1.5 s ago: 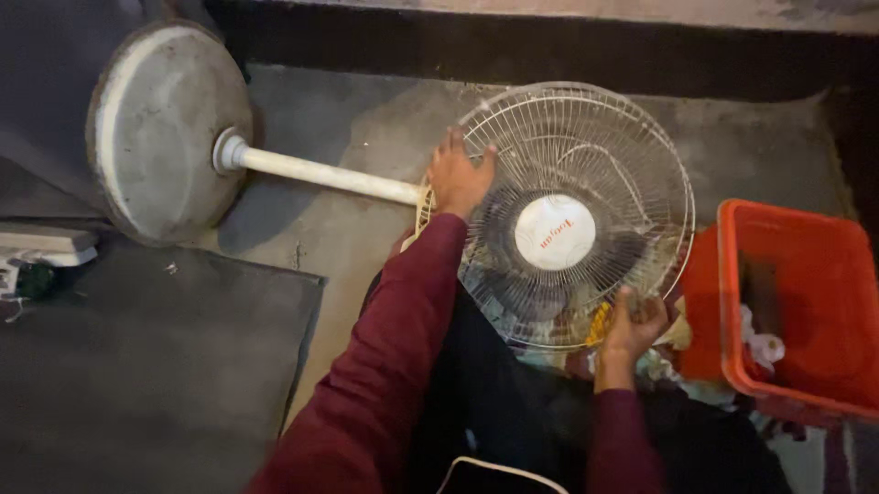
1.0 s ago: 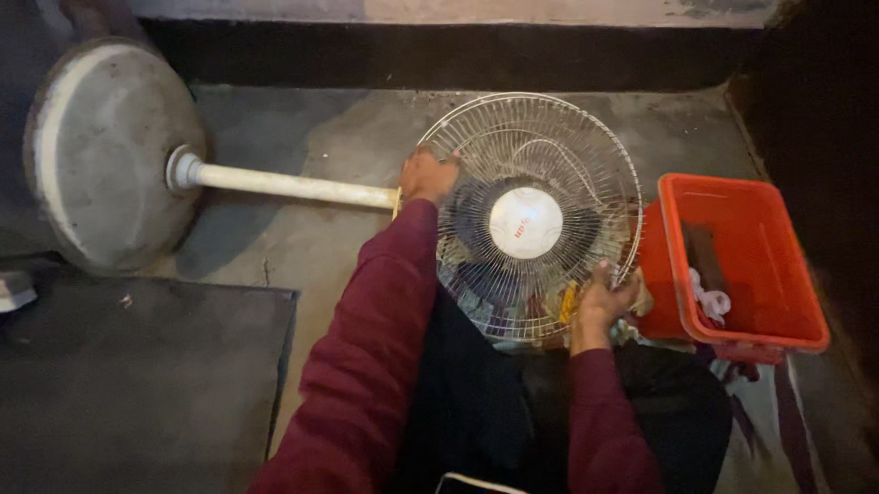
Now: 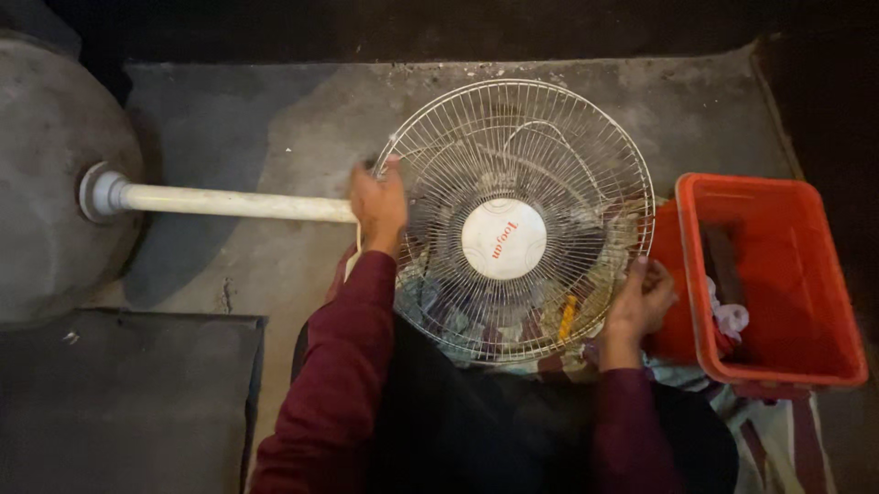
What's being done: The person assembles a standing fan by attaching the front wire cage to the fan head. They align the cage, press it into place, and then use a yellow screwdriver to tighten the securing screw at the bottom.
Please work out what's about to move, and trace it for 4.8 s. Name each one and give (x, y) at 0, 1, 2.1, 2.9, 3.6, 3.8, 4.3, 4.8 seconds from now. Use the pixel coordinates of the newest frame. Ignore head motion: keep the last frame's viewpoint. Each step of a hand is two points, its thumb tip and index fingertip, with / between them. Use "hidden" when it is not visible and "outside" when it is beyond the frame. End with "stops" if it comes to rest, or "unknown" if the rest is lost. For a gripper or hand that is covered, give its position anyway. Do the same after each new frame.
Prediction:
round front wire fan cage with white hub: (508, 231) (522, 235) (523, 240) (519, 237) (521, 236) (519, 232) (521, 237) (504, 217)
left hand: (388, 160)/(370, 160) (398, 166)/(378, 166) (412, 172)/(387, 163) (423, 165)/(387, 153) (410, 158)/(384, 155) (407, 157)/(382, 154) (412, 161)/(384, 153) (541, 258)/(547, 208)

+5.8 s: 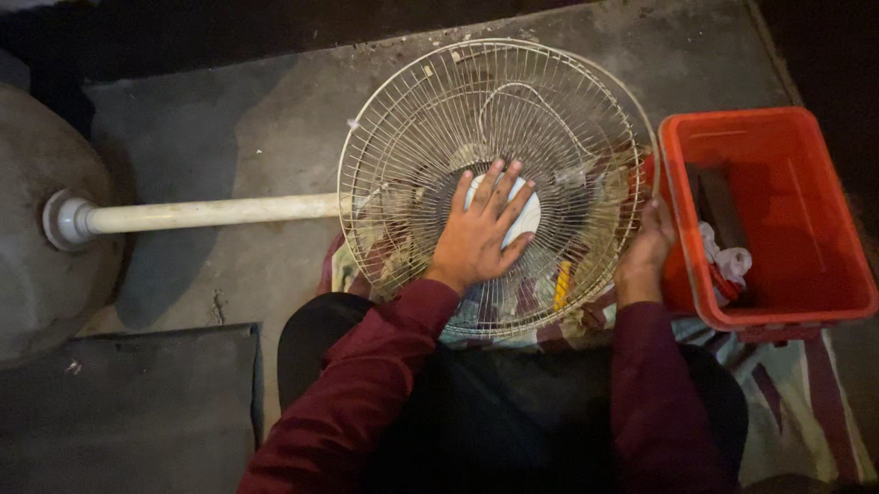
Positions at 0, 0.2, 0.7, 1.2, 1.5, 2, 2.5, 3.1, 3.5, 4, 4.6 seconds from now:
round front wire fan cage with white hub: (494, 195) (492, 199) (492, 222) (510, 224) (508, 225) (509, 226) (501, 238) (502, 234) (506, 234) (504, 252) (506, 253)
thin white cage retaining ring: (651, 137) (653, 134) (660, 132) (668, 121) (658, 111) (662, 114) (637, 112) (453, 72) (455, 71) (453, 94) (444, 104)
left hand: (530, 235)/(529, 181) (531, 240)/(531, 184) (409, 148)/(364, 116) (367, 134)/(356, 148) (367, 134)/(359, 144) (371, 135)/(360, 143) (350, 150)/(374, 157) (355, 140)/(358, 143) (366, 130)/(360, 138) (383, 146)/(369, 144) (394, 146)/(385, 139)
right hand: (651, 203)/(651, 194) (656, 195)/(652, 187) (668, 206)/(674, 190) (681, 201)/(680, 190) (673, 202)/(672, 192) (685, 203)/(681, 193) (675, 215)/(672, 206) (656, 213)/(657, 198) (666, 202)/(663, 210) (496, 89)/(513, 60) (479, 91)/(494, 92)

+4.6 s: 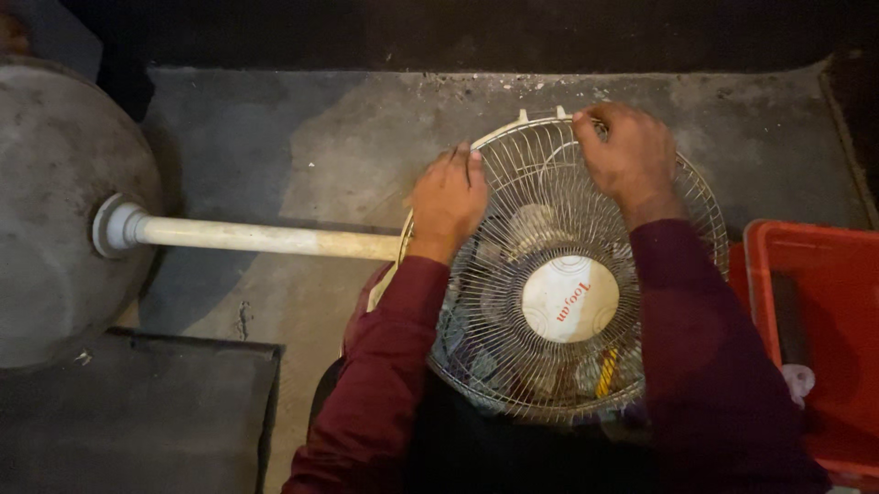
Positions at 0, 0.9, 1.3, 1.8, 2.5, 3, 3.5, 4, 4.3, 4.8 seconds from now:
left hand: (478, 154)/(464, 144) (486, 140)/(476, 137) (479, 142)/(469, 138) (480, 136)/(469, 140) (488, 144)/(454, 164) (469, 141)/(461, 151) (461, 143)/(451, 152) (466, 143)/(452, 158) (469, 141)/(456, 154) (474, 145)/(466, 149)

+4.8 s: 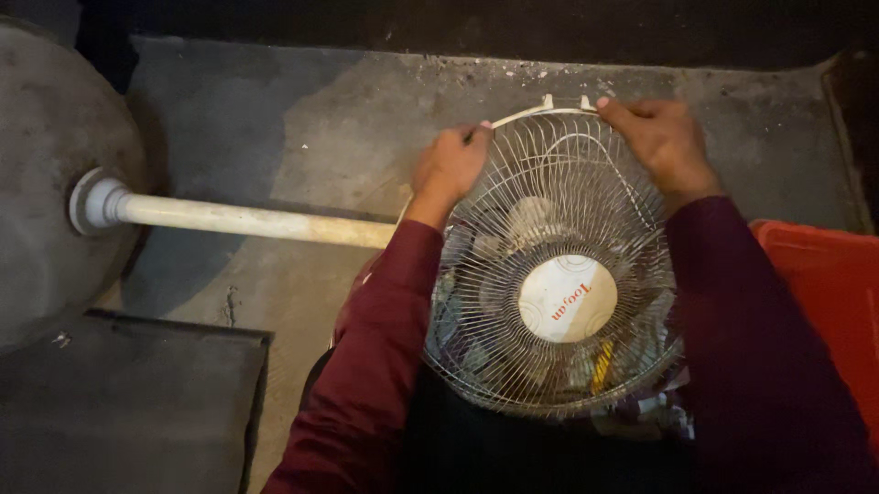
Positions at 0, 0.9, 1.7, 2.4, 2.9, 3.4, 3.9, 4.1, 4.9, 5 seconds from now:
left hand: (485, 126)/(475, 129) (476, 131)/(469, 131) (502, 128)/(488, 112) (497, 123)/(492, 116) (495, 126)/(490, 115) (480, 112)/(473, 111) (501, 120)/(501, 110) (514, 124)/(506, 115) (522, 130)/(508, 118) (522, 129)/(509, 119)
right hand: (606, 105)/(614, 114) (613, 111)/(618, 118) (706, 320)/(728, 321) (738, 313)/(723, 303) (730, 307)/(709, 295) (736, 304)/(716, 299) (729, 293)/(713, 284) (731, 293)/(716, 285) (735, 281)/(720, 273) (738, 279)/(718, 272)

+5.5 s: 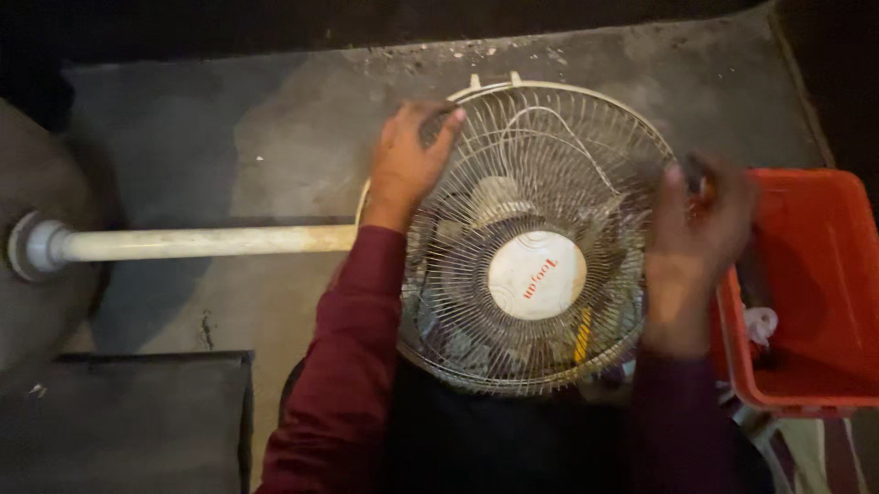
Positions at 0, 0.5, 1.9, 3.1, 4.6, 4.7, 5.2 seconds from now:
left hand: (459, 116)/(444, 107) (472, 121)/(457, 112) (562, 234)/(537, 172) (426, 119)/(409, 121) (433, 115)/(427, 118) (437, 115)/(427, 117) (506, 159)/(446, 98)
right hand: (662, 170)/(688, 156) (534, 87)/(539, 80) (530, 81)/(534, 77) (555, 61)/(561, 65) (528, 115)/(527, 118) (527, 112)/(526, 114) (531, 113)/(527, 107)

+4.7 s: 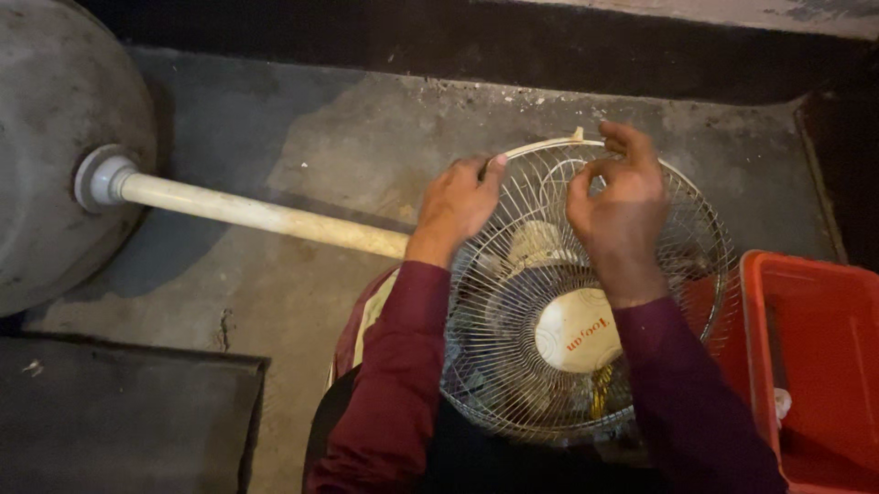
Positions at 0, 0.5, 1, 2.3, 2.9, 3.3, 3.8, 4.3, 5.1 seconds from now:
round front wire fan cage with white hub: (580, 310) (583, 312) (589, 309) (582, 318) (543, 280) (565, 246) (547, 234) (571, 197) (585, 167)
thin white cage retaining ring: (582, 141) (588, 145) (600, 140) (601, 149) (563, 118) (610, 84) (580, 80) (433, 102) (459, 241)
white standing fan with round base: (277, 218) (277, 218) (277, 218) (277, 218) (288, 189) (294, 157) (297, 151) (303, 148) (318, 155)
left hand: (504, 157)/(488, 158) (561, 207)/(513, 145) (559, 208)/(507, 141) (533, 183)/(506, 143) (404, 183)/(387, 197) (416, 164)/(401, 164) (372, 175)/(389, 195) (416, 161)/(411, 152) (472, 208)/(437, 191)
right hand: (587, 171)/(585, 172) (592, 173)/(590, 167) (595, 175)/(595, 167) (604, 333)/(638, 317) (673, 326)/(658, 327) (686, 314)/(651, 301) (664, 311)/(648, 301) (656, 293)/(648, 283) (665, 275)/(644, 259)

